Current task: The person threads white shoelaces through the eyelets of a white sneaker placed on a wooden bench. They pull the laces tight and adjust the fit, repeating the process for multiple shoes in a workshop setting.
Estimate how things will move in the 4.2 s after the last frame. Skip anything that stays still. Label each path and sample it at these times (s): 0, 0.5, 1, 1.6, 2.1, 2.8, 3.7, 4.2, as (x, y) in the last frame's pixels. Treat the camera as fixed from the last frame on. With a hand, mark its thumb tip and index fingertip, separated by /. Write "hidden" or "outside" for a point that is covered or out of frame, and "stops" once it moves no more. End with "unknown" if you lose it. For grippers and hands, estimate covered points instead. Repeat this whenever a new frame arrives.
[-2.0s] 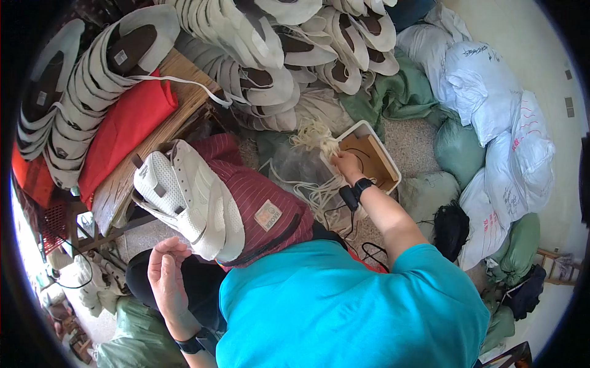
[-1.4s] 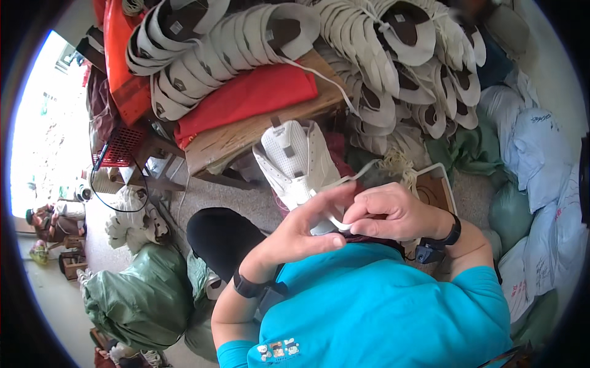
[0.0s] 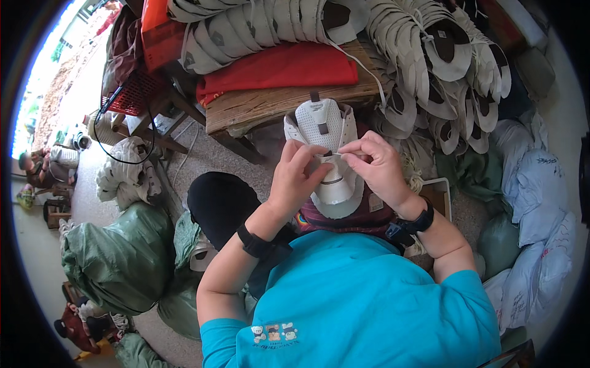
white flat shoelace: (336, 153) (334, 157) (338, 154) (340, 155) (325, 156) (300, 161) (355, 157) (342, 154)
left hand: (327, 167)/(325, 151) (329, 172)/(327, 156) (327, 172)/(329, 156) (330, 172)/(323, 154) (319, 160)/(315, 154) (123, 223)/(125, 217) (311, 164)/(314, 175) (315, 161)/(310, 166)
right hand: (349, 158)/(347, 153) (344, 156)/(345, 152) (347, 156)/(347, 150) (339, 156)/(340, 150) (334, 157)/(333, 151) (363, 167)/(363, 164) (442, 190)/(439, 188) (376, 148)/(368, 137)

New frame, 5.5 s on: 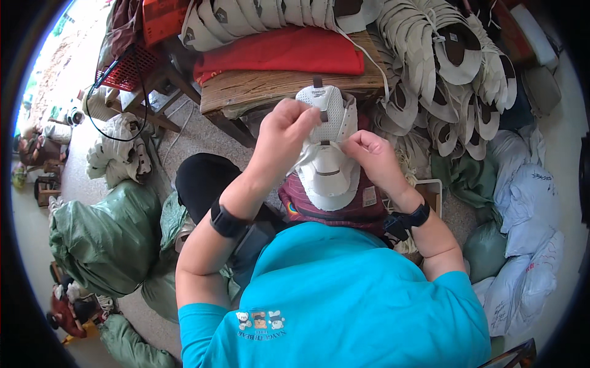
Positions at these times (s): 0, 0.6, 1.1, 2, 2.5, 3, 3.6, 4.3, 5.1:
white flat shoelace: (332, 144) (330, 142) (333, 140) (334, 133) (344, 140) (335, 135) (333, 147) (345, 131) (326, 142)
left hand: (318, 116)/(318, 119) (327, 114)/(336, 127) (324, 120)/(323, 123) (327, 120)/(324, 120) (331, 131)/(327, 124) (322, 118)/(320, 113) (310, 103)/(322, 101) (327, 129)/(331, 128) (314, 109)/(320, 100)
right hand: (345, 144)/(344, 149) (341, 146)/(347, 144) (348, 150)/(344, 127) (347, 134)/(353, 132) (351, 118)/(356, 125) (329, 122)/(323, 112) (353, 34)/(349, 25) (392, 88)/(386, 82) (328, 101)/(325, 94)

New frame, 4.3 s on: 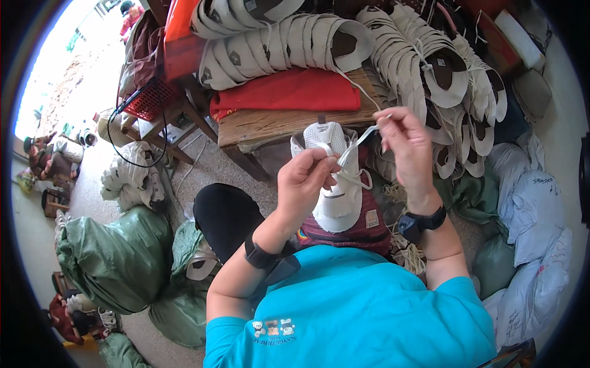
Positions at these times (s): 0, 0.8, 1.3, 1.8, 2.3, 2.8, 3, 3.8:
white flat shoelace: (345, 160) (329, 170) (362, 163) (311, 169) (307, 155) (302, 141) (326, 163) (326, 169)
white mesh sneaker upper: (334, 177) (334, 177) (334, 177) (329, 180) (324, 193) (327, 177) stops
left hand: (330, 160)/(333, 159) (318, 143)/(323, 135) (341, 174)/(353, 192) (328, 68)/(359, 105) (306, 57)/(360, 94) (189, 75)/(223, 75) (144, 127)/(152, 122) (209, 155)/(219, 151)
right hand: (381, 120)/(377, 115) (329, 136)/(326, 130) outside (328, 179)/(328, 173) (319, 192)/(320, 186) (334, 121)/(322, 120) (387, 111)/(378, 103) (419, 163)/(416, 157)

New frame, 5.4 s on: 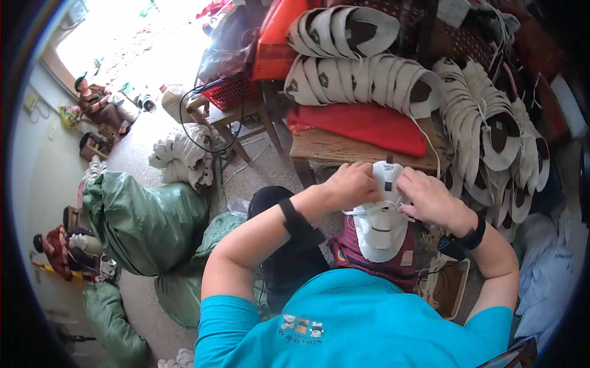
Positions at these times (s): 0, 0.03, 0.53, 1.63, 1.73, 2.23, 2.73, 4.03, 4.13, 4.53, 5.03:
white flat shoelace: (376, 208) (377, 207) (386, 206) (392, 206) (395, 202) (417, 214) (392, 198) (398, 194) (391, 192) (379, 192) (386, 195)
white mesh sneaker upper: (383, 212) (383, 211) (383, 212) (384, 212) (383, 212) (407, 221) (382, 209) stops
left hand: (371, 199)/(369, 193) (373, 198)/(369, 193) (392, 186)/(388, 186) (395, 183)/(395, 181) (394, 189)/(394, 189) (312, 33)/(354, 24) (358, 206)/(361, 204) (277, 121)/(286, 122) (256, 121)/(263, 121) (245, 129)/(255, 123) (212, 132)/(219, 129)
right hand: (402, 207)/(406, 193) (403, 207)/(406, 192) (409, 207)/(406, 192) (405, 184)/(407, 186) (403, 173)/(402, 176) (410, 150)/(386, 175) (441, 79)/(433, 124) (507, 115)/(503, 115) (439, 158)/(436, 155) (399, 205)/(397, 200) (493, 176)/(486, 180)

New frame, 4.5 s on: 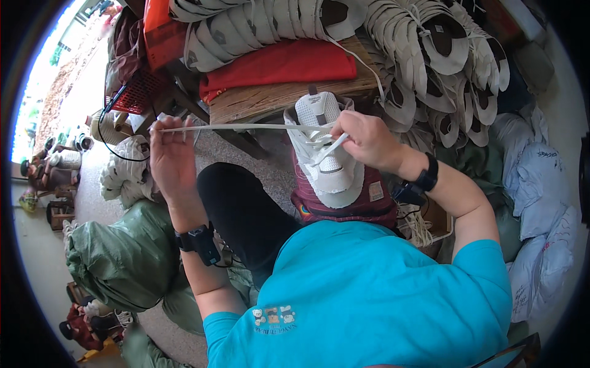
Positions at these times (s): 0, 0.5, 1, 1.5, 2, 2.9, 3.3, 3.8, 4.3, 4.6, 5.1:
white flat shoelace: (315, 132) (324, 132) (326, 136) (329, 136) (328, 136) (326, 137) (326, 135) (331, 132) (346, 134) (327, 137) (323, 134)
left hand: (153, 125)/(161, 114) (133, 142)/(138, 136) (180, 129)/(188, 122) (297, 142)/(306, 147) (302, 137)/(305, 148) (303, 138)/(298, 137) (303, 128)/(297, 127) (328, 85)/(332, 92) (342, 124)/(344, 118) (317, 86)/(318, 85) (223, 48)/(234, 39)
right hand: (345, 138)/(339, 133) (449, 80)/(441, 86) (419, 107)/(417, 110) (359, 139)/(364, 130) (365, 126)/(363, 132) (352, 126)/(362, 129) (350, 128)/(357, 132) (351, 125)/(351, 113) (357, 130)/(360, 116) (355, 125)/(359, 117) (297, 98)/(289, 107)

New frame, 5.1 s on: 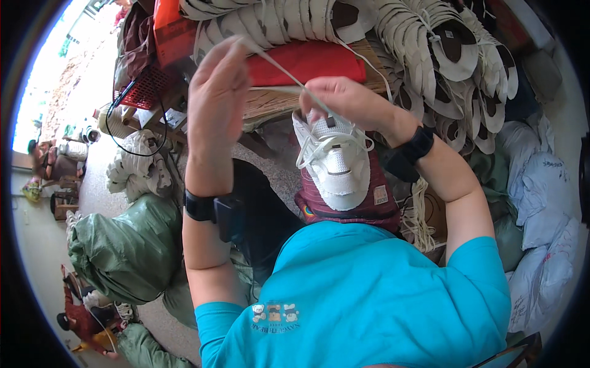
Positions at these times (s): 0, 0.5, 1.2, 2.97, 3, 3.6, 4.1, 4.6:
white flat shoelace: (330, 138) (328, 131) (329, 133) (329, 133) (328, 133) (340, 129) (332, 135) (321, 140)
left hand: (234, 49)/(244, 41) (161, 122)/(160, 121) (231, 109)/(234, 103) (273, 122)/(271, 119) (274, 122)/(272, 118) (319, 137)/(312, 123) (282, 88)/(297, 100) (100, 146)/(106, 132)
right hand: (306, 101)/(298, 109) (423, 66)/(421, 74) (361, 129)/(358, 122) (355, 109)/(355, 101) (354, 106)/(353, 96) (420, 24)/(405, 26) (443, 52)/(434, 28) (345, 122)/(342, 120)

